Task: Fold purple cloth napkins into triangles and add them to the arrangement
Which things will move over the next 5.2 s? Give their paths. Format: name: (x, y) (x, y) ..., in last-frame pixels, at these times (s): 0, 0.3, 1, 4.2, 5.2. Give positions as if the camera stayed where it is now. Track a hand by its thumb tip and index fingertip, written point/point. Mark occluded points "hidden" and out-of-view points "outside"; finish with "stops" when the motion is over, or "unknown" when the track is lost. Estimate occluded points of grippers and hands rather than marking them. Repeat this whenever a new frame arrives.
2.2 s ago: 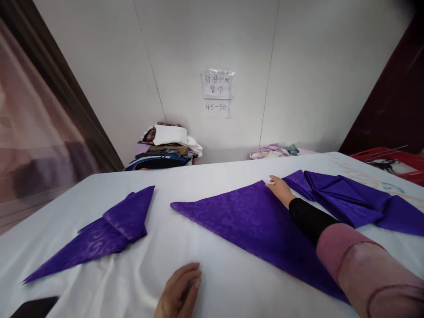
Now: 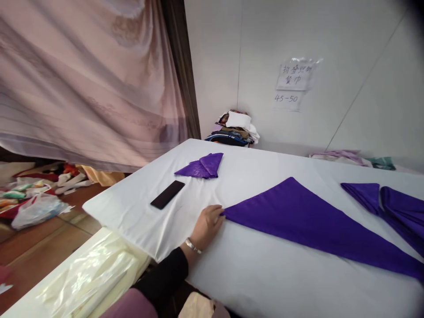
purple triangular cloth napkin: (301, 216) (299, 218) (297, 216) (265, 207) (266, 212)
left hand: (224, 217)/(227, 212) (219, 211)/(219, 209) (217, 213)/(215, 217) (200, 195)/(199, 193) (208, 200)/(208, 195)

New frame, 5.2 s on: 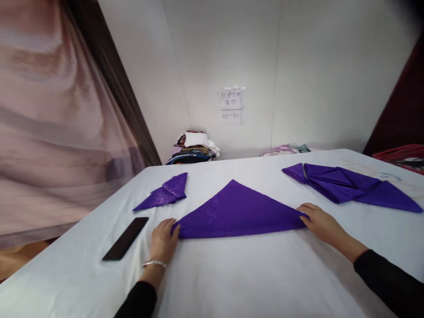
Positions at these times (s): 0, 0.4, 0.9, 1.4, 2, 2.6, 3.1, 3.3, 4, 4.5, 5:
left hand: (179, 226)/(178, 220) (232, 234)/(227, 217) unknown
right hand: (302, 217)/(295, 211) (253, 244)/(246, 228) (307, 236)/(302, 219) (264, 235)/(259, 216) unknown

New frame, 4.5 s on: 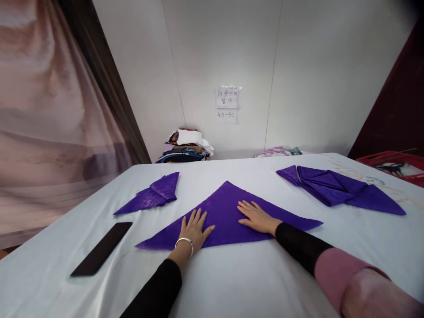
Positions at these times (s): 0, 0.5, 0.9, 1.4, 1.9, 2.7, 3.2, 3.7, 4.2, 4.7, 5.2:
right hand: (240, 221)/(238, 207) (245, 202)/(245, 192) (222, 191)/(224, 184) (230, 183)/(229, 182) (232, 180)/(230, 180) (229, 184)/(229, 185) (231, 182)/(229, 182) (229, 185)/(228, 186) (227, 182)/(227, 184) stops

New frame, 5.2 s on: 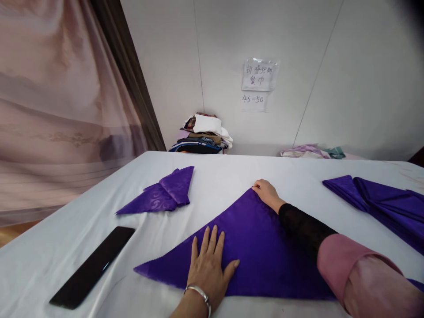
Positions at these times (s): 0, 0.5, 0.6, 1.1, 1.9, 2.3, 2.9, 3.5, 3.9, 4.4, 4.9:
purple triangular cloth napkin: (255, 243) (255, 243) (255, 244) (255, 246) (262, 245) (265, 246) (264, 243) (254, 234) (259, 236) (258, 235) (260, 238)
right hand: (254, 187)/(254, 190) (243, 215)/(240, 200) (242, 217)/(239, 202) unknown

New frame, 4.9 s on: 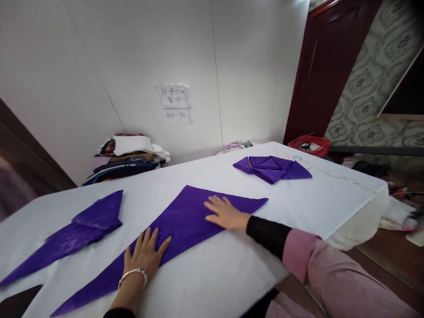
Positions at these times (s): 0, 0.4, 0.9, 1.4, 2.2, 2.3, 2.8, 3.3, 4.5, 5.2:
purple triangular cloth napkin: (189, 220) (191, 220) (192, 220) (193, 221) (200, 219) (200, 219) (200, 220) (198, 221) (197, 220) (188, 227)
left hand: (158, 249)/(165, 235) (159, 247)/(165, 234) (168, 240)/(157, 230) (170, 241)/(158, 232) (210, 229)/(201, 217) (206, 232)/(196, 220) (133, 265)/(115, 260) unknown
right hand: (208, 218)/(206, 203) (210, 233)/(207, 216) (259, 199)/(258, 191) (205, 249)/(198, 230) (210, 251)/(201, 233) stops

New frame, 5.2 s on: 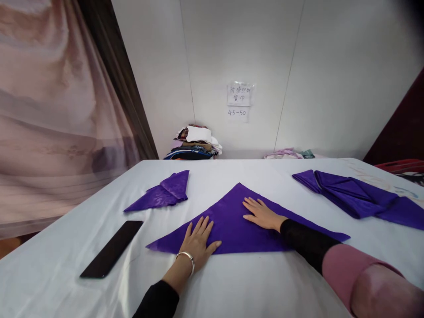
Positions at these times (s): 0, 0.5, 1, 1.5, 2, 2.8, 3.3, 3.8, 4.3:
right hand: (245, 216)/(242, 202) (255, 205)/(252, 194) (241, 201)/(239, 190) (235, 190)/(237, 182) (238, 220)/(234, 205) (270, 247)/(264, 222) (323, 244)/(318, 224) (320, 246)/(316, 223) (320, 256)/(311, 232)

